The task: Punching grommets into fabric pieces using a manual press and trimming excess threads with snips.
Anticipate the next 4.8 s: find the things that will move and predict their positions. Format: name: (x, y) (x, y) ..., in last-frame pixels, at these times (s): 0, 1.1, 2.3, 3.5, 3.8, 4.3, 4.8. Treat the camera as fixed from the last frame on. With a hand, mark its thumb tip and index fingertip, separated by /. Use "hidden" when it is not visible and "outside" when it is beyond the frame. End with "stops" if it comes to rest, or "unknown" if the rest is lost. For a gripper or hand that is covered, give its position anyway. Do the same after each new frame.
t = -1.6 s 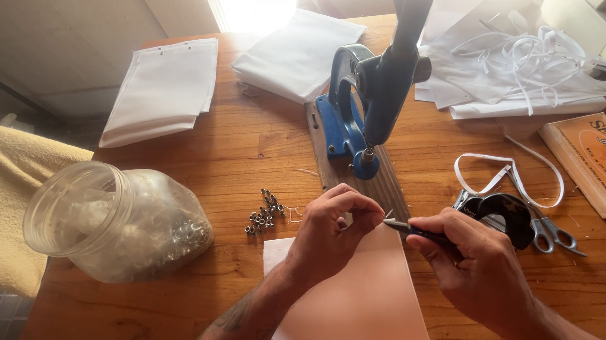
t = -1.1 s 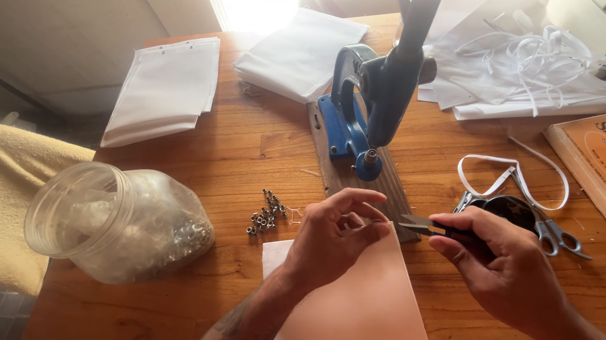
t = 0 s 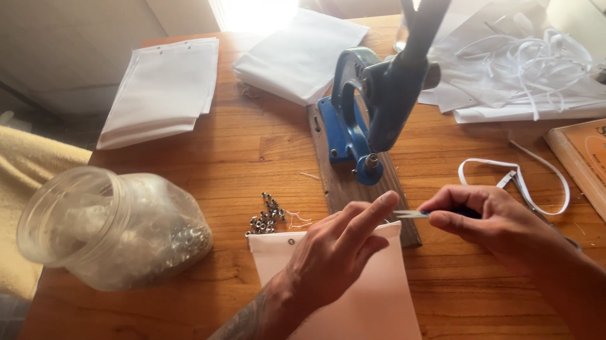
white fabric piece with grommets: (346, 307) (353, 305) (353, 307) (358, 282) (385, 300) (393, 299) (384, 294)
blue thread snips: (434, 214) (431, 234) (429, 232) (471, 249) (443, 250) (420, 232) (409, 202)
left hand: (386, 239)/(387, 197) (387, 238)/(402, 228) (386, 240)/(400, 229) (206, 286)/(197, 273) (306, 301)/(297, 275) (366, 222)/(384, 191) (363, 227)/(385, 183)
right hand: (429, 217)/(419, 221) (422, 240)/(410, 238) (422, 239)/(410, 237) (470, 263)/(454, 239) (443, 258)/(430, 239) (425, 238)/(407, 221) (406, 216)/(397, 198)

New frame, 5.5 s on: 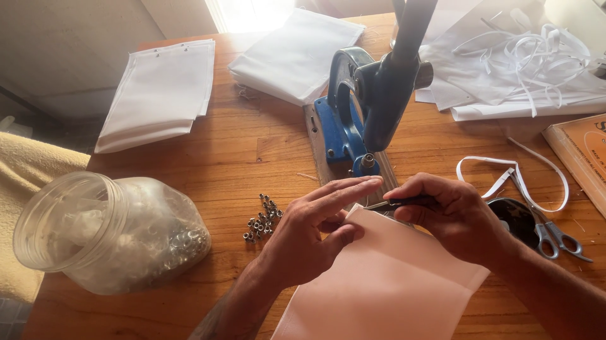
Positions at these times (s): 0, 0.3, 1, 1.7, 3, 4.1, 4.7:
white fabric piece with grommets: (377, 295) (377, 296) (372, 291) (362, 299) (374, 302) (341, 282) (366, 252)
blue thread snips: (400, 203) (400, 205) (438, 186) (422, 248) (417, 233) hidden hidden
left hand: (357, 229)/(378, 184) (356, 232)/(378, 183) (344, 226)/(350, 170) (296, 241)/(288, 228) (379, 219)/(373, 231) (223, 295)/(212, 288) outside/(250, 290)
right hand: (400, 214)/(390, 200) (401, 220)/(391, 197) (436, 202)/(427, 180) (421, 257)/(411, 240) (411, 245)/(416, 223) (452, 249)/(429, 249) (473, 274)/(488, 278)

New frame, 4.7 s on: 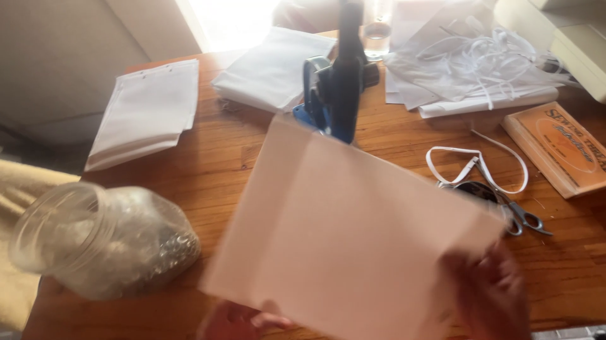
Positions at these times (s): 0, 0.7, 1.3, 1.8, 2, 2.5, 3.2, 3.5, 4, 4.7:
white fabric piece with grommets: (346, 241) (278, 254) (281, 244) (283, 236) (257, 249) (219, 242) (225, 253) (237, 260) (241, 260) (243, 261)
gray-handled scissors: (511, 208) (525, 222) (466, 272) (425, 307) (408, 314) (355, 337) (353, 330) (355, 331) (350, 326) (355, 324)
left hand: (212, 338)/(239, 285) (260, 289)/(227, 265) unknown
right hand: (447, 255)/(461, 257) (533, 236)/(535, 220) unknown

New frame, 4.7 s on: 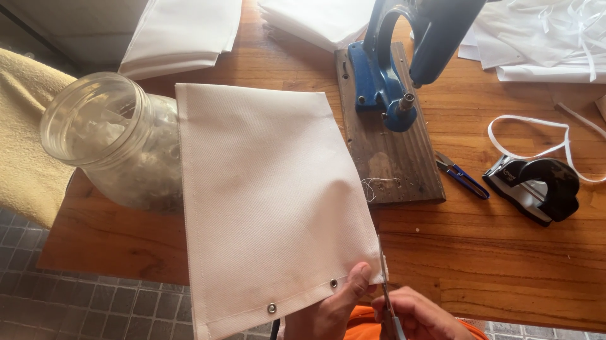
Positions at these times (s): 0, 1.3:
white fabric piece with grommets: (273, 203) (287, 215)
left hand: (359, 260)/(352, 257) (361, 268)/(363, 323)

